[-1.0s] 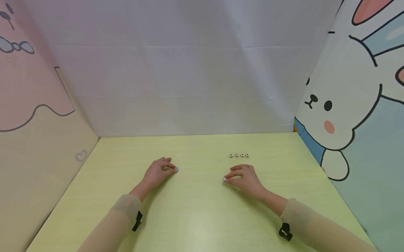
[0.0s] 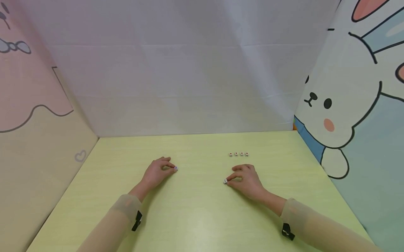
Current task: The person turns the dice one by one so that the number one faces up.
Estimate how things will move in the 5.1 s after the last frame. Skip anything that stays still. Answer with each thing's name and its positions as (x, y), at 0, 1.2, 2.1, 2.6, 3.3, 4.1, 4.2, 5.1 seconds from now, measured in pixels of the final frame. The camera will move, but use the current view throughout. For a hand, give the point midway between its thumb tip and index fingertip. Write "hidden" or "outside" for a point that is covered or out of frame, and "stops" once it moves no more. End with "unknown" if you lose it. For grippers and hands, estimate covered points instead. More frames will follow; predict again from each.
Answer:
small white die: (225, 181) (226, 182) (226, 182) (226, 182) (226, 182) (224, 168) (224, 167) (225, 177)
right hand: (226, 183) (229, 180) (227, 182) (226, 182) (226, 183) (224, 170) (224, 169) (225, 178)

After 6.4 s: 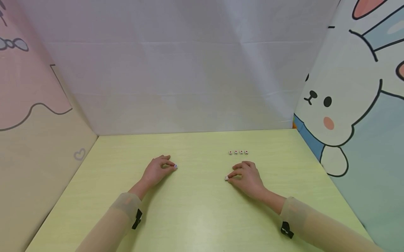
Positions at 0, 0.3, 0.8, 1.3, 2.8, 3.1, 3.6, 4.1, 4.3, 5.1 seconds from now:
small white die: (227, 178) (227, 179) (227, 178) (226, 179) (227, 179) (225, 170) (224, 167) (227, 172) (228, 176) (229, 179)
right hand: (228, 180) (228, 180) (230, 177) (228, 179) (227, 179) (225, 172) (225, 168) (228, 173) (228, 177) (230, 180)

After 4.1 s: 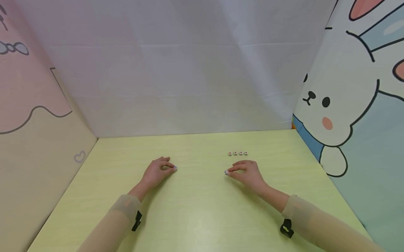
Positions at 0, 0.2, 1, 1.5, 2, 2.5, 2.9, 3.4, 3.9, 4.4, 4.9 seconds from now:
small white die: (226, 172) (227, 177) (228, 179) (229, 179) (230, 179) (230, 179) (230, 179) (229, 180) (229, 178) (226, 167) (224, 167)
right hand: (227, 173) (228, 177) (229, 180) (230, 181) (231, 180) (231, 178) (230, 179) (229, 180) (229, 178) (226, 168) (225, 169)

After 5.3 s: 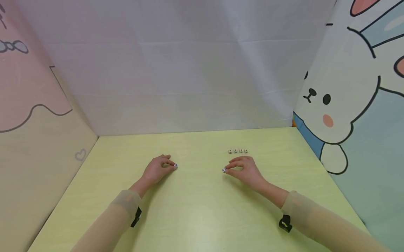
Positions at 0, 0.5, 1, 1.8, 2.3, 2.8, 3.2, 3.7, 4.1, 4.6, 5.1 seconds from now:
small white die: (224, 170) (224, 174) (226, 176) (228, 177) stops
right hand: (224, 171) (224, 175) (226, 177) stops

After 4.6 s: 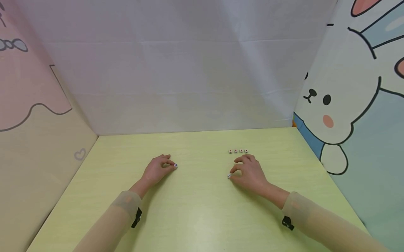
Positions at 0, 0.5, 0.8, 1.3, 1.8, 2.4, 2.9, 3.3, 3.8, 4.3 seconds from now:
small white die: (229, 177) (229, 177) (227, 173) (226, 162) (224, 173) (226, 178) stops
right hand: (230, 176) (230, 177) (228, 174) (227, 163) (226, 174) (227, 180) stops

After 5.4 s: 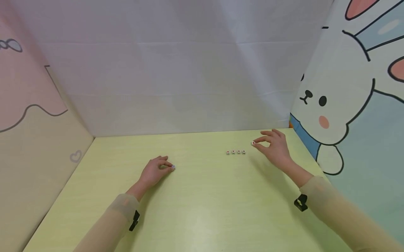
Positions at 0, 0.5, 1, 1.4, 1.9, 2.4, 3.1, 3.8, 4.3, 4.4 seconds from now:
small white die: (253, 143) (253, 140) (250, 149) stops
small white die: hidden (174, 167) (174, 167) (174, 167) (174, 167) (177, 161) (208, 171) (209, 180) stops
right hand: (254, 145) (254, 141) (251, 149) stops

